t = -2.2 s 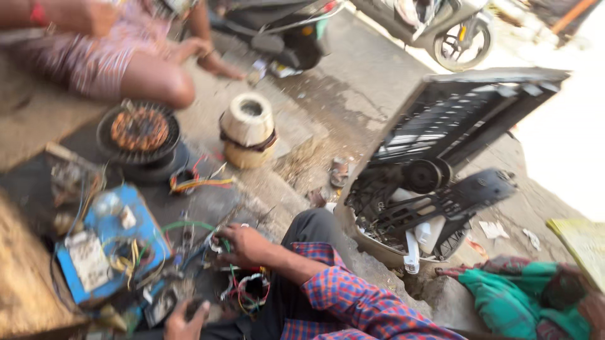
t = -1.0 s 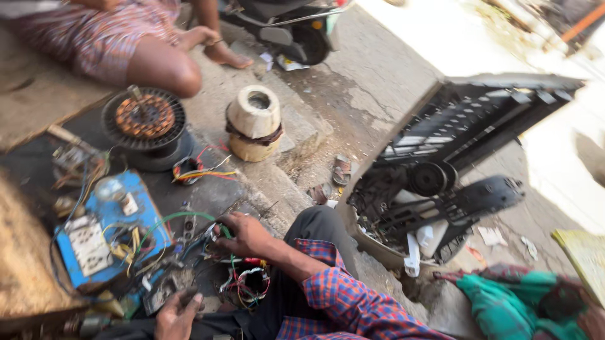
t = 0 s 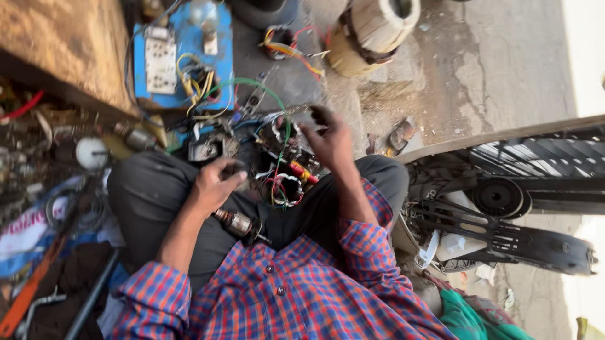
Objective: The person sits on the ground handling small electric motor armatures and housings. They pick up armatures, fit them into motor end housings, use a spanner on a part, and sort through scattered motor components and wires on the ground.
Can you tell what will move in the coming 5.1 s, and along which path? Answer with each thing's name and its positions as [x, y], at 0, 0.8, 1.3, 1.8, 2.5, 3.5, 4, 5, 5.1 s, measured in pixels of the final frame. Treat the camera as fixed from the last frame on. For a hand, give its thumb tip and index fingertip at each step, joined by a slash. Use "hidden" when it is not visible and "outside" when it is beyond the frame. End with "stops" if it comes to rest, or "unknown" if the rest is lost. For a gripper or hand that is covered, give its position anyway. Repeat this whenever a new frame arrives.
silver motor end bracket: [253, 102] [262, 106] [260, 130] [294, 107] [366, 28] [370, 18] [312, 67] [327, 65] [337, 65]
left hand: [243, 175]/[241, 167] [245, 117]/[247, 108] [229, 137]/[238, 127] [224, 134]/[223, 107] [220, 127]/[222, 107] [220, 129]/[224, 110] [221, 130]/[225, 111] stops
right hand: [303, 126]/[312, 106] [296, 128]/[303, 108] [274, 146]/[274, 126] [312, 117]/[301, 113] [359, 43]/[353, 50] [357, 46]/[364, 46] [310, 86]/[324, 85] [319, 85]/[326, 84] [328, 83]/[335, 85]

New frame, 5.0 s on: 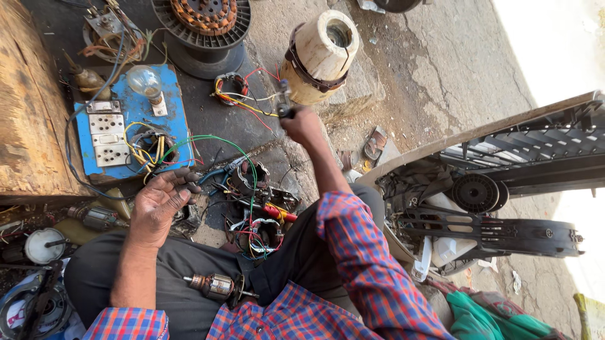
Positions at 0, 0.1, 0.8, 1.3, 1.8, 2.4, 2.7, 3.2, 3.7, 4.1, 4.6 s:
silver motor end bracket: [285, 99] [294, 98] [261, 138] stops
left hand: [187, 194]/[189, 173] [188, 194]/[189, 173] [187, 193]/[187, 172] [185, 195]/[184, 176] [218, 205]/[218, 194] [218, 209]/[219, 199] [219, 210]/[222, 200] [221, 211]/[223, 200] [223, 212]/[225, 202] [222, 212]/[225, 202] [268, 281]/[275, 260]
right hand: [280, 121]/[287, 118] [289, 117]/[296, 117] [265, 137]/[265, 118] [255, 191]/[255, 167] [254, 192]/[254, 164] [251, 195]/[251, 167] [251, 197]/[251, 168] [251, 197]/[250, 167] [251, 197]/[251, 167] [246, 191]/[246, 166] [246, 177]/[250, 165]

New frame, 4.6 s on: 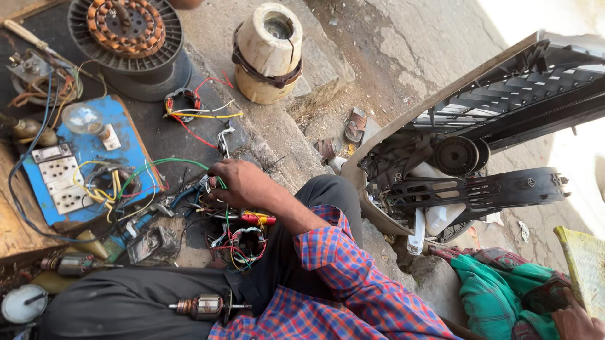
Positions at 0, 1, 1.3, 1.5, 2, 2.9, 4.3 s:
motor stator with red and yellow leads: [214, 186] [214, 186] [214, 186] [214, 186] [214, 186] [216, 189] [195, 221]
green test lead wires: [196, 162] [196, 162] [196, 162] [196, 162] [196, 162] [196, 162] [174, 218]
left hand: [227, 298]/[228, 275] [247, 261]/[237, 247] [120, 330]/[111, 313] [135, 236]/[138, 234] [147, 228]/[147, 226] [165, 221]/[164, 220] [196, 239]/[181, 215]
right hand: [211, 190]/[214, 177] [213, 197]/[215, 180] [243, 164]/[246, 141] [250, 162]/[254, 139] [248, 176]/[244, 157] [228, 182]/[224, 163] [223, 183]/[205, 203]

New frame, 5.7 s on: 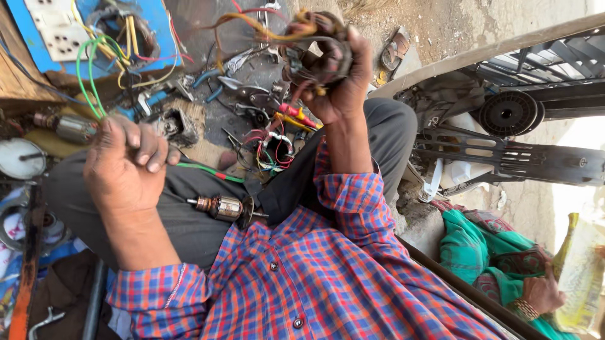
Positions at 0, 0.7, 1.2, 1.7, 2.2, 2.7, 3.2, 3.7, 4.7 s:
motor stator with red and yellow leads: [317, 52] [293, 71] [297, 65] [298, 79] [293, 86] [300, 73] [282, 82] [291, 72] [317, 43]
green test lead wires: [104, 118] [249, 30] stops
left hand: [108, 130]/[134, 151] [309, 136]/[329, 93] [309, 157]/[307, 137] [284, 127]/[275, 88] [64, 22]/[67, 24] [240, 135]/[208, 81] [238, 40]/[243, 26] outside [267, 164]/[265, 149]
right hand: [356, 32]/[308, 20] [320, 63]/[270, 39] [329, 53]/[277, 34] [338, 56]/[264, 39] [331, 58]/[256, 46] [338, 45]/[274, 34] [313, 62]/[254, 46] [322, 37]/[295, 57] [355, 29]/[295, 18]

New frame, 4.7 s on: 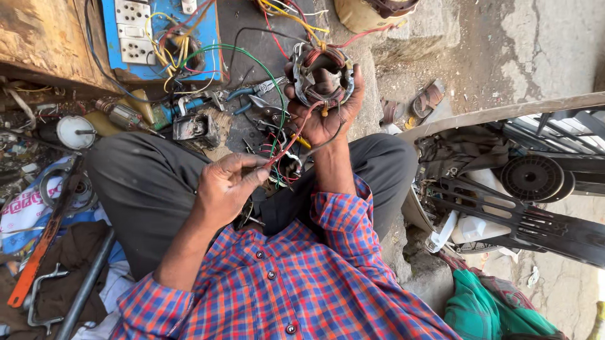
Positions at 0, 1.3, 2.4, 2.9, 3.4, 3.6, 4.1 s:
motor stator with red and yellow leads: [322, 76] [264, 42] stops
metal end housing with brush holders: hidden hidden [315, 103] [263, 115] [252, 100] [255, 97] [248, 108]
left hand: [262, 175]/[264, 162] [275, 59]/[256, 24] [272, 161]/[267, 149] [249, 136]/[245, 98] [233, 109]/[221, 85] [234, 111]/[221, 84] [229, 110]/[221, 87]
right hand: [362, 70]/[309, 54] [352, 72]/[357, 65] [310, 99]/[312, 93] [300, 110]/[293, 94] [279, 113]/[270, 84] [279, 98]/[278, 88] [262, 118]/[259, 99]

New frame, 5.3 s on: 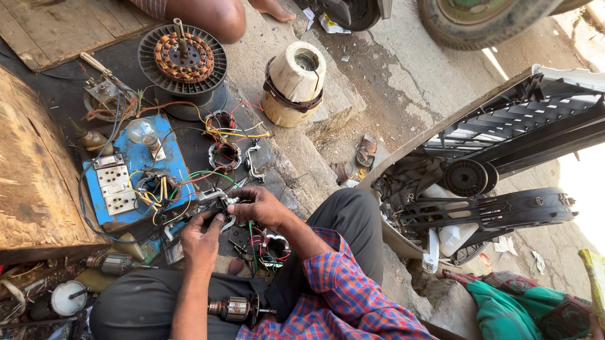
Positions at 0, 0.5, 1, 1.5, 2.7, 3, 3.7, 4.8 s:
metal end housing with brush holders: [216, 206] [217, 205] [217, 199] [227, 189] [220, 193] [223, 193] [234, 188] [263, 176]
left hand: [221, 217]/[219, 212] [222, 218]/[220, 210] [223, 221]/[215, 204] [215, 221]/[212, 209] [212, 219]/[214, 202] [216, 217]/[212, 201] [222, 217]/[217, 204] [216, 214]/[213, 207]
right hand: [231, 210]/[226, 198] [231, 212]/[226, 196] [230, 208]/[227, 188] [232, 191]/[238, 179] [227, 202]/[230, 188] [232, 199]/[233, 186] [247, 184]/[239, 180] [265, 185]/[275, 174]

